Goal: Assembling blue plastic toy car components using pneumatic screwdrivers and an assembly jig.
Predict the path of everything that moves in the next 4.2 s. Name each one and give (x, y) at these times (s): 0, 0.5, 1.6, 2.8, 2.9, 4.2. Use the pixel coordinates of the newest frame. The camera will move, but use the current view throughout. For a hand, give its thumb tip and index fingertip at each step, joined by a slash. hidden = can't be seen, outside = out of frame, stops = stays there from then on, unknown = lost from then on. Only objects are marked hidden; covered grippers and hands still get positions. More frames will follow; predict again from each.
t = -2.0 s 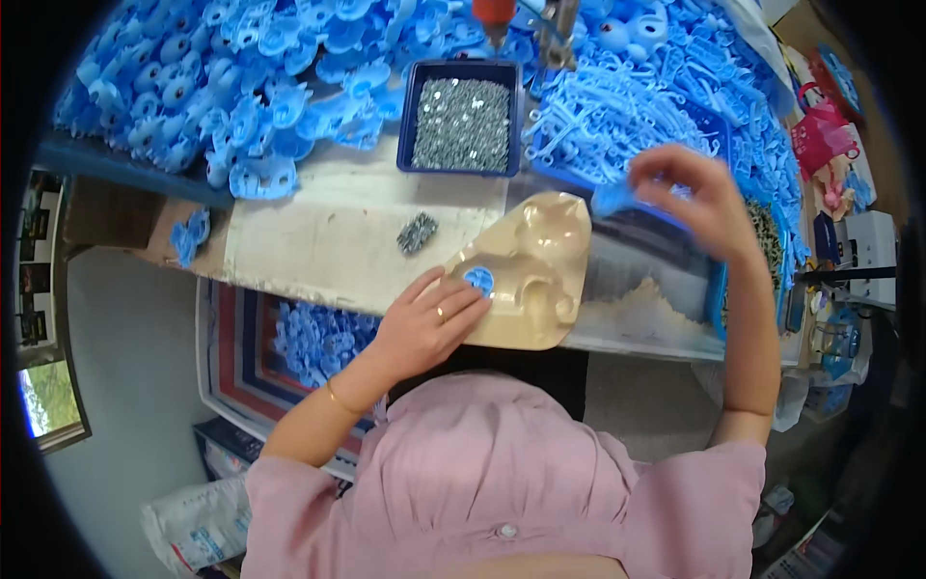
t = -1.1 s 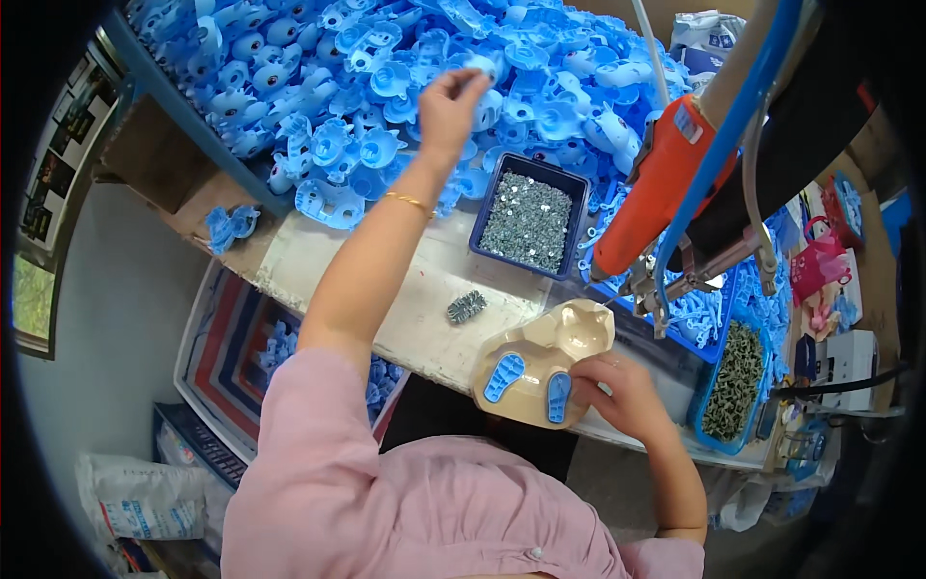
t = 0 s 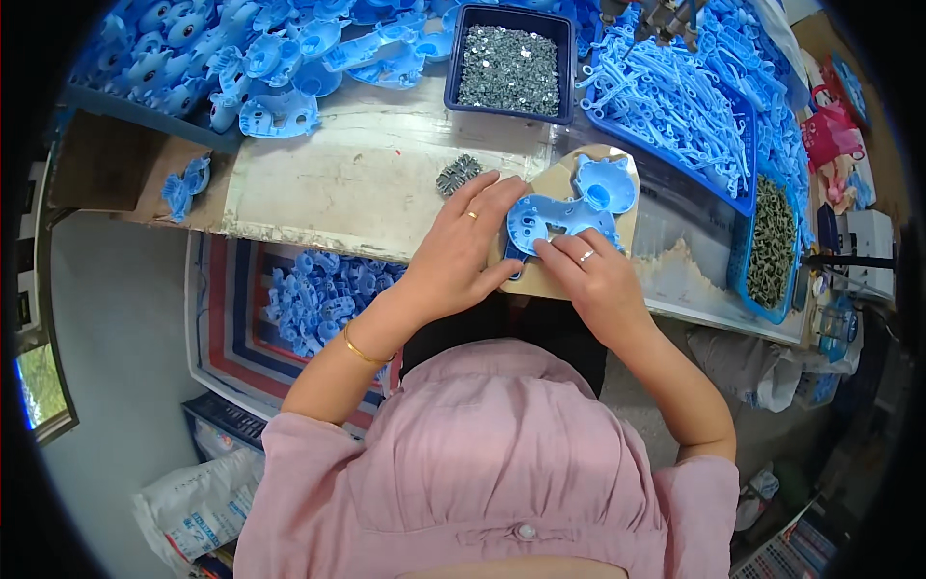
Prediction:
thin blue plastic lever: hidden hidden (623, 231) (619, 232) (618, 231) (570, 230)
small dark metal spring: hidden hidden hidden (703, 215) (693, 217) (613, 222)
left hand: (512, 266)/(522, 185) (523, 266)/(546, 196) (596, 243)/(620, 209) (590, 238)/(601, 227) (593, 237)/(602, 227) (552, 240)/(558, 187)
right hand: (563, 273)/(545, 246) (560, 273)/(540, 248) (640, 235)/(638, 225) (711, 213)/(699, 190) (699, 217)/(686, 194) (607, 232)/(606, 211)

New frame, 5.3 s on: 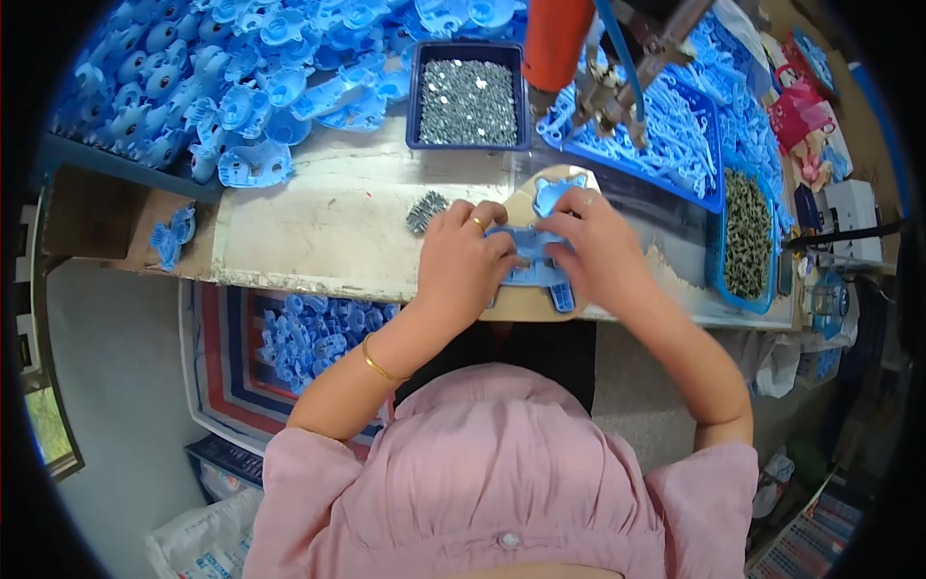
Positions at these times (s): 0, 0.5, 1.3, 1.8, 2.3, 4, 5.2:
small blue plastic toy leg: (561, 297) (561, 297) (561, 297) (561, 297) (561, 297) (561, 297) (556, 318)
orange power screwdriver: (556, 43) outside (625, 30) (643, 74) (615, 121) outside outside
black and silver pneumatic screwdriver: (637, 58) (637, 58) hidden hidden hidden (663, 33) (696, 57)
left hand: (512, 261)/(504, 251) (472, 153)/(467, 139) (496, 158)/(474, 149) (536, 231)/(518, 214) (521, 267)/(506, 202) (533, 297)/(531, 256) (533, 302)/(533, 284)
right hand: (553, 251)/(549, 229) (500, 3)/outside (529, 51)/(536, 23) (537, 107)/(537, 63) (511, 165)/(512, 123) unknown

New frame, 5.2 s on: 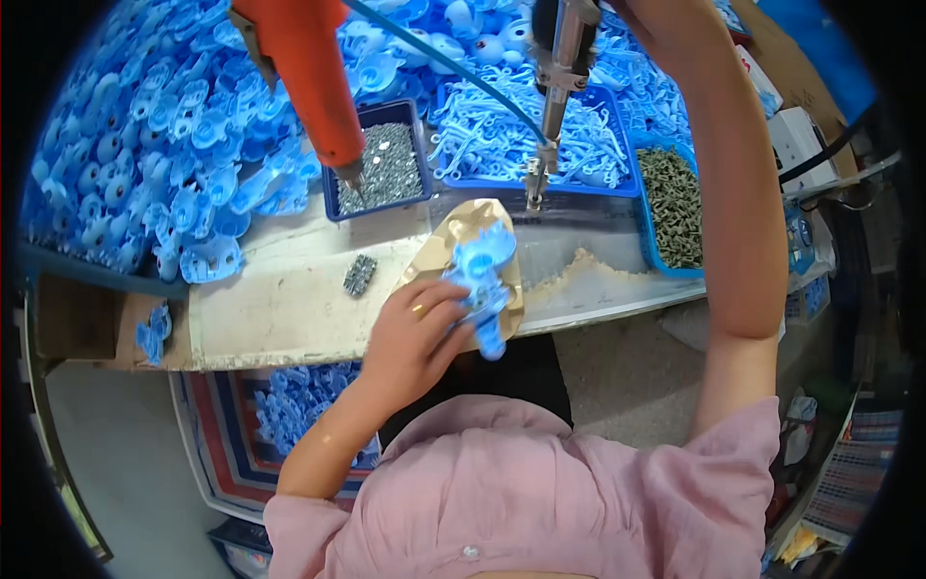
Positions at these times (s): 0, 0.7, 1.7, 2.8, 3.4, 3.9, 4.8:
black and silver pneumatic screwdriver: (564, 58) (440, 58) stops
small blue plastic toy leg: hidden hidden (427, 297) (413, 325) stops
blue toy animal body shell: hidden hidden hidden hidden (288, 165) (466, 273) (473, 269)
left hand: (468, 331)/(462, 315) (382, 381)/(385, 334) (417, 339)/(418, 302) (280, 220)/(271, 200) (225, 203)/(213, 185) (436, 330)/(410, 263) (431, 333)/(422, 277)
right hand: outside (641, 115)/(660, 120) (610, 60)/(608, 53) (494, 299)/(487, 272) (431, 236)/(426, 190) (479, 321)/(463, 311) (513, 225)/(512, 213)

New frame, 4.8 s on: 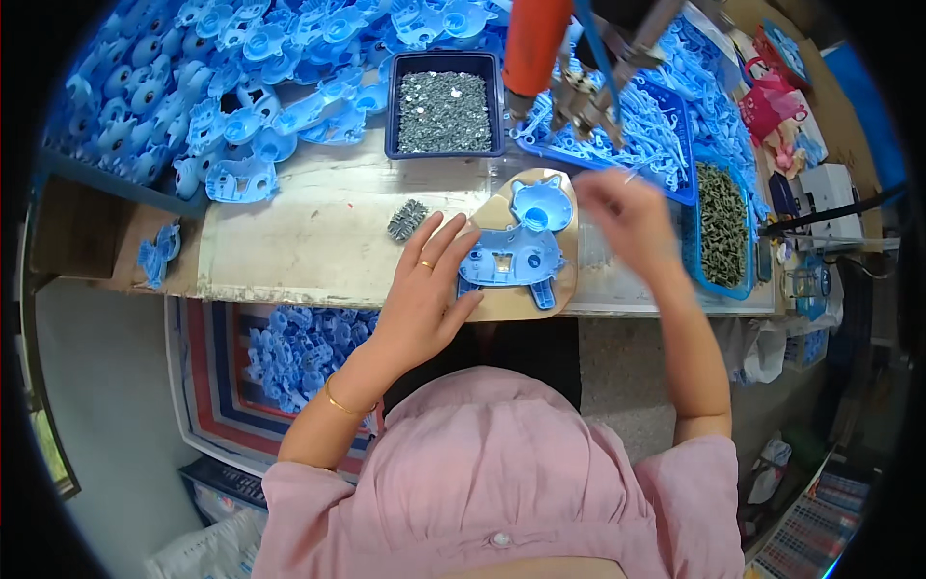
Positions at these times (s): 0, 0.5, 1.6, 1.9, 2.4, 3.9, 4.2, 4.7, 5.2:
orange power screwdriver: (534, 43) (534, 43) (534, 43) (534, 43) (534, 43) (534, 43) (534, 43) outside outside
thin blue plastic lever: hidden hidden (554, 250) (549, 248) (541, 262) (508, 256) (513, 259) hidden hidden
small dark metal spring: hidden hidden (722, 222) (603, 243) (561, 266) (539, 263) hidden hidden hidden
left hand: (472, 296)/(477, 236) (484, 282)/(495, 237) (543, 251)/(550, 243) (553, 254)/(550, 252) (548, 271)/(531, 257) (487, 263)/(485, 238) (488, 262)/(480, 256) (489, 224)/(481, 212) (458, 122)/(461, 120)
right hand: (577, 202)/(576, 190) (634, 153)/(643, 161) (727, 213)/(728, 205) (615, 244)/(604, 228) (564, 253)/(556, 249) (542, 260)/(539, 245) (545, 255)/(540, 242) (458, 83)/(552, 14) (537, 4)/outside

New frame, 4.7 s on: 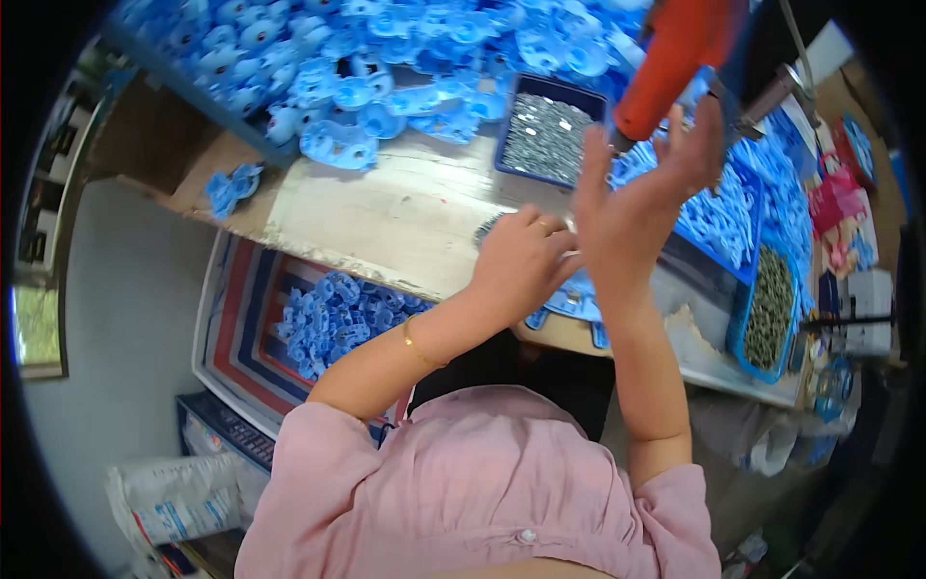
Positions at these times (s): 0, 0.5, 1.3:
orange power screwdriver: (673, 61) (709, 54) (694, 105)
left hand: (571, 262)/(566, 248) (556, 156)/(559, 155) (554, 149)/(556, 146)
right hand: (589, 130)/(686, 97) (664, 74)/(681, 60) (675, 103)/(673, 89)

